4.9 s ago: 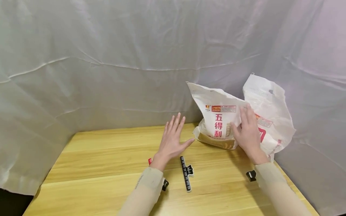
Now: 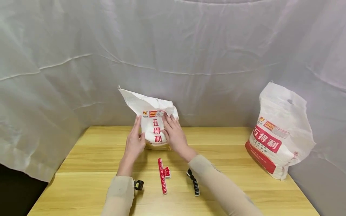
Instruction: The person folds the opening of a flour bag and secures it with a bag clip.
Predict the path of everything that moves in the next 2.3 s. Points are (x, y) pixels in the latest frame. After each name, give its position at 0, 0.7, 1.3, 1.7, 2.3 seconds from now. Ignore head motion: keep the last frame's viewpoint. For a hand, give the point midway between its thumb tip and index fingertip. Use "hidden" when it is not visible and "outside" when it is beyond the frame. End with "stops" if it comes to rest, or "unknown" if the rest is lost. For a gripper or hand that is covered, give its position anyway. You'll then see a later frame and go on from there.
white flour bag with gold base: (155, 121) (138, 121) stops
left hand: (143, 125) (126, 124) (123, 122) (120, 112) (131, 91)
right hand: (164, 123) (148, 122) (156, 117) (162, 115) (168, 109)

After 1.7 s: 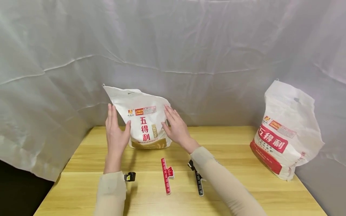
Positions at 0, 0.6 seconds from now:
left hand: (123, 113) (132, 92)
right hand: (164, 116) (170, 110)

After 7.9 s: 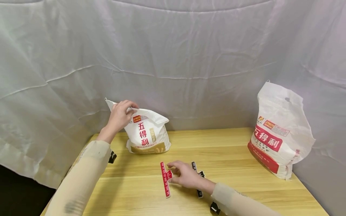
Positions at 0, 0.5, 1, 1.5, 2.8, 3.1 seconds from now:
red bag clip: (166, 179) (166, 179) (167, 179) (169, 179) (165, 158) (164, 148)
right hand: (169, 173) (169, 176) (171, 178) (170, 176) (170, 154) (170, 146)

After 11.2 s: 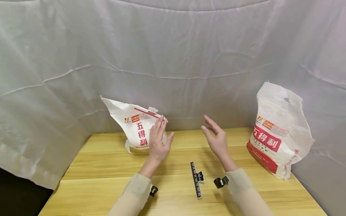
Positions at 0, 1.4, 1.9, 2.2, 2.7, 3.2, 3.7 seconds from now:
left hand: (171, 127) (205, 131) (216, 132) (224, 132) (240, 133) (252, 132) (258, 128)
right hand: (205, 122) (273, 135) (286, 138) (286, 140) (284, 141) stops

